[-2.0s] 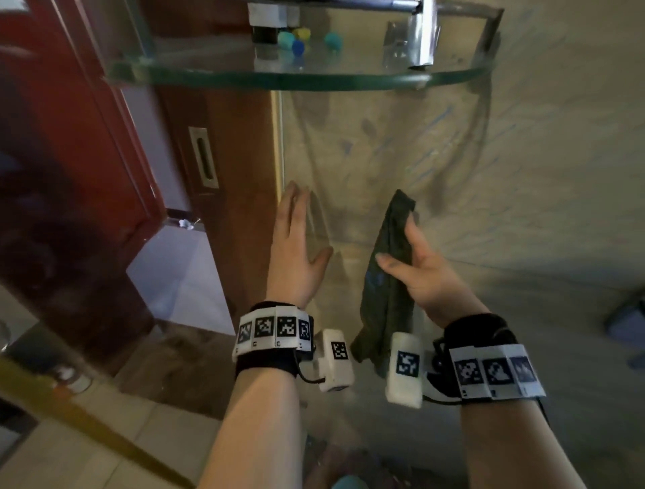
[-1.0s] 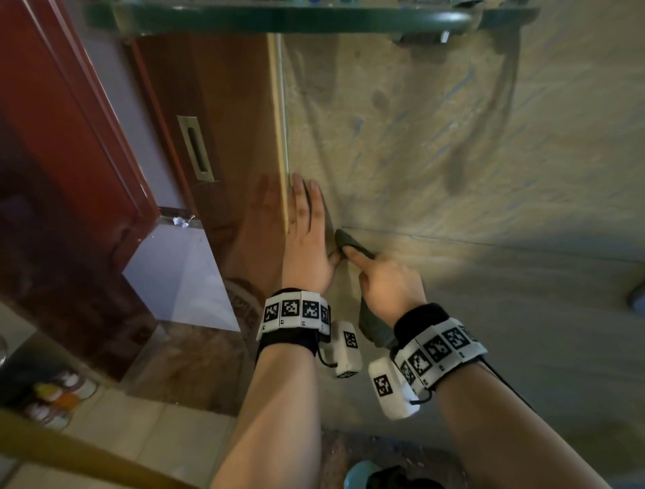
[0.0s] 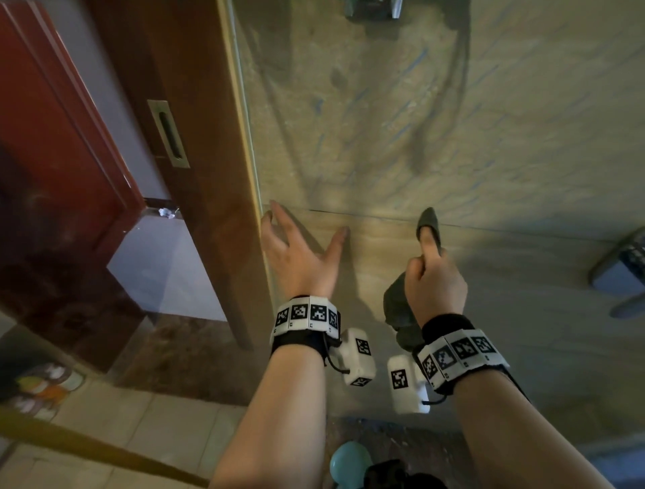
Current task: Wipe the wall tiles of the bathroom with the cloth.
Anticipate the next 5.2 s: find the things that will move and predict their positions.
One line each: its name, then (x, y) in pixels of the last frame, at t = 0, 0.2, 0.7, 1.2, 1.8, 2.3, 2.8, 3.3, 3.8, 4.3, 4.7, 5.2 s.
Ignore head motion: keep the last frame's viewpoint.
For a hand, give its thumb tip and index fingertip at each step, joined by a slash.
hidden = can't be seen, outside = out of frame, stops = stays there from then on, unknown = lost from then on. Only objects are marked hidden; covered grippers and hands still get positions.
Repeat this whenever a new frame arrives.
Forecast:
dark green cloth: (428, 220) (436, 221) (423, 228) (370, 224) (483, 235) (503, 234) (481, 227) (579, 246) (540, 240) (390, 223) (363, 221) (316, 214)
left hand: (347, 226)/(272, 201) (365, 226)/(282, 198) (364, 227)/(280, 202) (359, 234)/(280, 201) (368, 229)/(278, 205) (370, 227)/(278, 206) (370, 229)/(280, 206) (370, 228)/(278, 207) (368, 230)/(279, 205) (345, 236)/(271, 207) (336, 242)/(270, 209) (328, 246)/(272, 214)
right hand: (419, 256)/(421, 225) (421, 259)/(429, 225) (415, 261)/(415, 232) (375, 256)/(362, 226) (454, 266)/(475, 236) (474, 265)/(496, 236) (456, 256)/(476, 229) (527, 266)/(577, 250) (494, 262)/(539, 238) (380, 258)/(381, 225) (359, 262)/(354, 228) (327, 244)/(308, 211)

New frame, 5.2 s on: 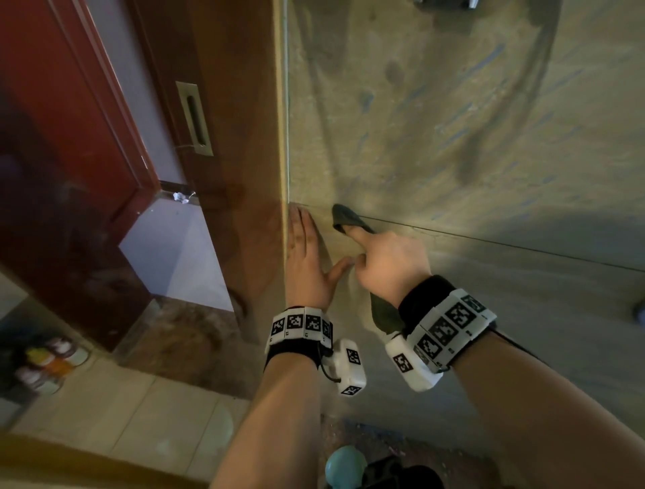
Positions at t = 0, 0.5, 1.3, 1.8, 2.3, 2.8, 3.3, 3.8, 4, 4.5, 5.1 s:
dark green cloth: (346, 217) (334, 211) (367, 177) (363, 155) (361, 146) (374, 143) (369, 159) (364, 126) (356, 145) (356, 133) (366, 144)
left hand: (354, 252)/(298, 212) (354, 253)/(300, 213) (364, 232)/(300, 188) (367, 225)/(301, 177) (368, 218)/(304, 164) (370, 220)/(304, 164) (368, 218)/(302, 156) (375, 197)/(304, 135) (373, 197)/(305, 135) (372, 197)/(305, 136) (378, 198)/(305, 134)
right hand: (355, 250)/(338, 213) (342, 245)/(325, 207) (373, 226)/(358, 178) (380, 202)/(356, 152) (376, 196)/(354, 141) (388, 194)/(364, 138) (385, 203)/(357, 156) (376, 180)/(352, 122) (366, 190)/(344, 139) (366, 191)/(348, 133) (374, 197)/(357, 142)

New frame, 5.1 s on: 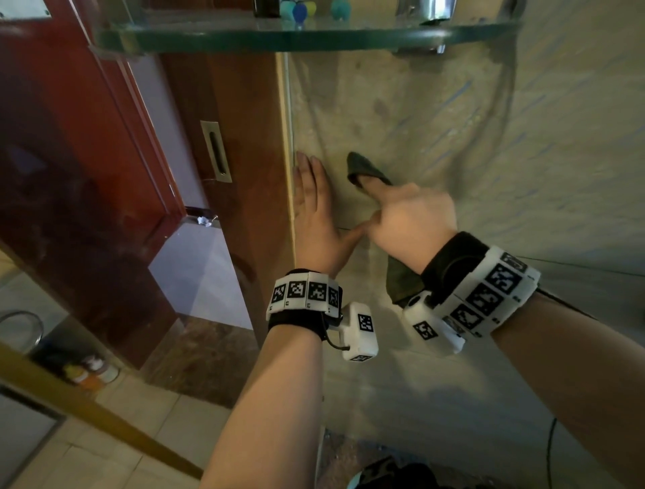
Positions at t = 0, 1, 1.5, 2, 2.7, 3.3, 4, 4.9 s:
dark green cloth: (362, 167) (390, 155) (381, 199) (386, 219) (367, 209) (401, 196) (395, 211) (391, 164)
left hand: (375, 214)/(309, 161) (378, 216)/(308, 163) (378, 219)/(309, 163) (358, 220)/(312, 167) (348, 210)/(314, 169) (351, 208)/(315, 170) (354, 207)/(314, 169) (348, 161)/(318, 121)
right hand: (371, 214)/(354, 167) (395, 208)/(381, 156) (389, 234)/(369, 196) (386, 265)/(380, 220) (370, 251)/(362, 213) (396, 244)/(395, 201) (384, 257)/(386, 215) (395, 208)/(385, 166)

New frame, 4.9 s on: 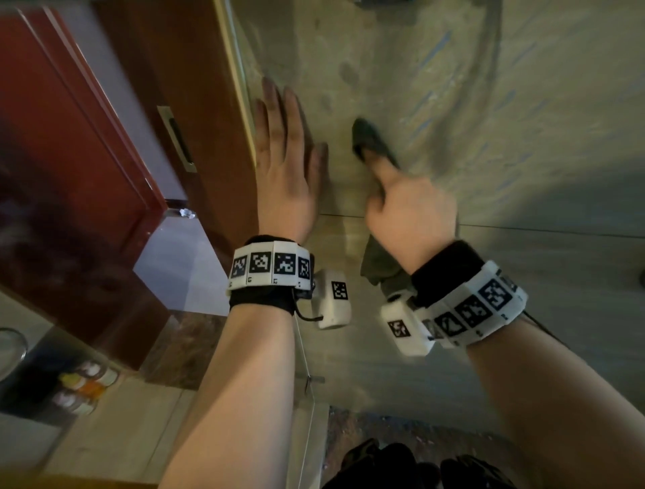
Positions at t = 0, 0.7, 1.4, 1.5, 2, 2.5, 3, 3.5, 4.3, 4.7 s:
dark green cloth: (368, 139) (371, 145) (400, 220) (402, 222) (414, 219) (408, 219) (438, 216) (478, 219) (485, 192) (466, 219)
left hand: (320, 140)/(282, 96) (318, 141)/(283, 96) (367, 172)/(302, 132) (367, 177)/(306, 141) (372, 180)/(309, 149) (372, 183)/(309, 152) (372, 183)/(309, 152) stops
right hand: (377, 189)/(362, 142) (371, 202)/(361, 148) (397, 264)/(392, 219) (405, 263)/(396, 220) (409, 263)/(404, 219) (404, 264)/(399, 217) (415, 264)/(425, 215) (431, 264)/(468, 218) (458, 247)/(474, 197) (417, 264)/(456, 215)

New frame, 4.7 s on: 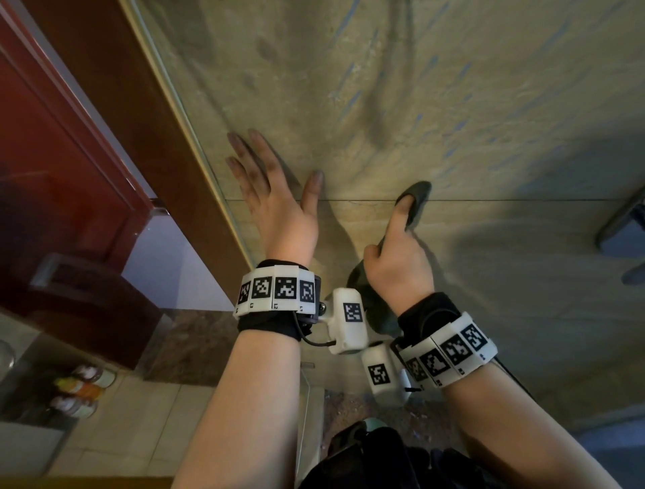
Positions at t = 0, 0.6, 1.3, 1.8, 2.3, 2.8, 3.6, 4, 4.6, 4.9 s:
dark green cloth: (417, 195) (454, 177) (457, 188) (449, 177) (429, 200) (454, 153) (476, 150) (436, 186) (345, 204) (350, 186)
left hand: (320, 169)/(251, 140) (319, 169)/(251, 141) (320, 168)/(250, 140) (320, 169)/(249, 141) (321, 169)/(249, 141) (319, 169)/(250, 142) (320, 169)/(250, 141) (321, 170)/(251, 141) (285, 138)/(223, 106) (284, 140)/(231, 112)
right hand: (373, 243)/(408, 191) (406, 227)/(445, 177) (401, 228)/(451, 184) (397, 225)/(444, 174) (379, 239)/(427, 189) (414, 215)/(449, 155) (420, 210)/(471, 152) (382, 232)/(435, 179) (346, 258)/(334, 204) (350, 237)/(343, 188)

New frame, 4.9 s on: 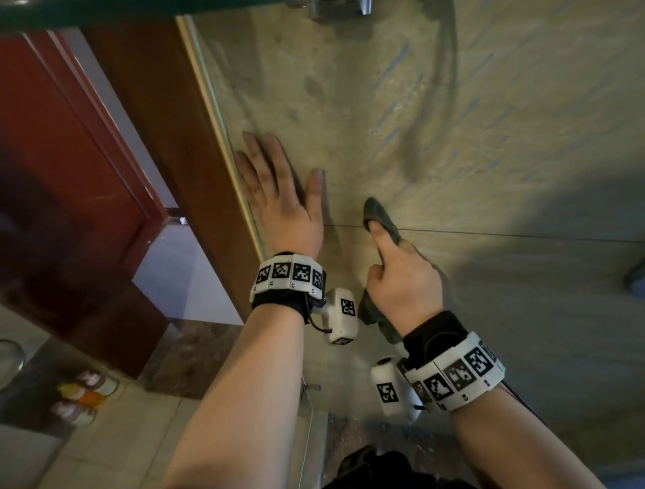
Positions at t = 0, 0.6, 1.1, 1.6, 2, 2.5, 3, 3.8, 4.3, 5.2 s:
dark green cloth: (377, 214) (374, 217) (416, 206) (387, 199) (431, 199) (416, 177) (438, 200) (461, 199) (511, 166) (365, 192)
left hand: (319, 168)/(269, 139) (309, 178)/(273, 150) stops
right hand: (375, 263)/(371, 215) (362, 268)/(364, 218) (391, 261)/(406, 209) (385, 251)/(381, 199) (399, 256)/(420, 202) (403, 239)/(409, 181) (389, 251)/(429, 197) (405, 243)/(460, 192) (442, 219)/(513, 164) (371, 244)/(357, 191)

